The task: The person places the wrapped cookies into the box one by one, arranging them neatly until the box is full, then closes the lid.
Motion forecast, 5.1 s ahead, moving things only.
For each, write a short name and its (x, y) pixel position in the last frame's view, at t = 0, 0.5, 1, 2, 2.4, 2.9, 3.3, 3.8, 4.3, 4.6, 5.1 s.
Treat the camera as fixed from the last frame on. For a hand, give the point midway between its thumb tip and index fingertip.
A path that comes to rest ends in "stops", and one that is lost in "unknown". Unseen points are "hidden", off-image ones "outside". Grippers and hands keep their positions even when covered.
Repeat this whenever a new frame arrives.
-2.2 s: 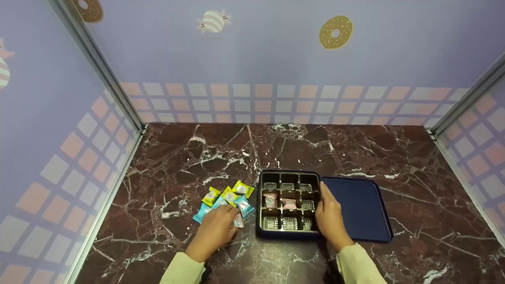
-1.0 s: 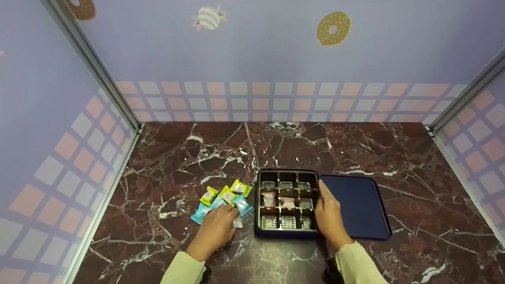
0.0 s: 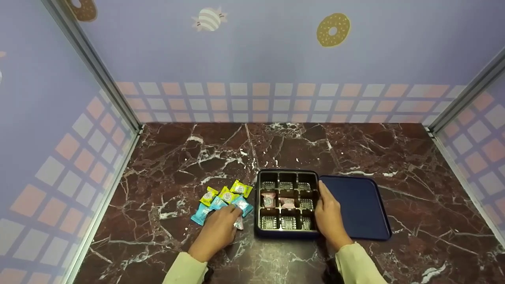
pink wrapped cookie: (238, 223) (238, 222) (240, 218) (244, 215) (248, 213) (251, 213) (255, 211) (259, 210) (265, 209) (268, 208) (274, 208)
left hand: (233, 216) (235, 214) (234, 213) (237, 210) (241, 209) (247, 209) (252, 207) (255, 206) (260, 205) (263, 205) (269, 203)

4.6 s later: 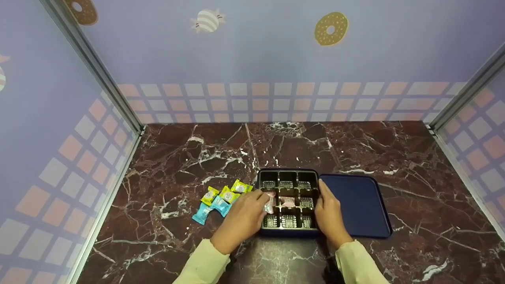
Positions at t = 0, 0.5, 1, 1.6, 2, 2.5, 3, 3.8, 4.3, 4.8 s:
pink wrapped cookie: (268, 207) (274, 207) (280, 205) (288, 204) (292, 204) (297, 204) (302, 203) (308, 202) stops
left hand: (263, 204) (269, 201) (275, 200) (282, 201) (286, 200) (290, 200) (295, 197) (300, 193) stops

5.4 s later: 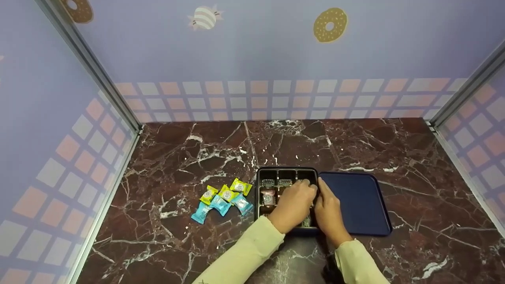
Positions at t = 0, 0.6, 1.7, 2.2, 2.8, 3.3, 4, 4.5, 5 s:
left hand: (305, 192) (306, 193) (292, 191) (278, 187) (261, 185) (256, 183) (249, 182) stops

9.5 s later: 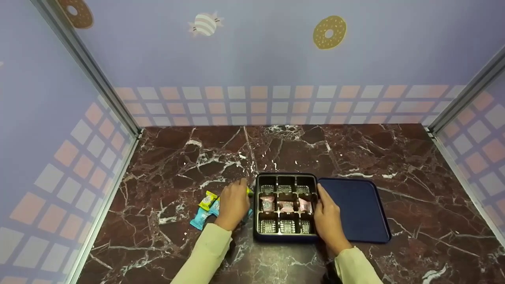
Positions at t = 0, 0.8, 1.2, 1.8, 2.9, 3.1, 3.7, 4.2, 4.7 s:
yellow wrapped cookie: (248, 190) (248, 185) (251, 181) (260, 182) (269, 183) (271, 184) (270, 185) (265, 186) (265, 186)
left hand: (243, 185) (243, 179) (247, 176) (256, 176) (263, 174) (264, 174) (263, 176) (260, 173) (243, 173)

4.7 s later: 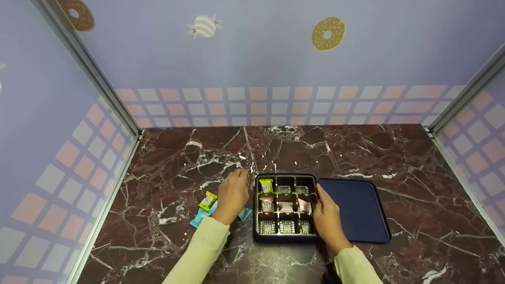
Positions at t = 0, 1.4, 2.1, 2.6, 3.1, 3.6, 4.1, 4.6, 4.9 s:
yellow wrapped cookie: hidden (230, 200) (232, 201) (233, 202) (234, 200) (240, 189) (257, 186) (264, 185) (266, 187)
left hand: (242, 173) (223, 192) (227, 196) (227, 199) (228, 193) (237, 182) (254, 179) (260, 180) (261, 180)

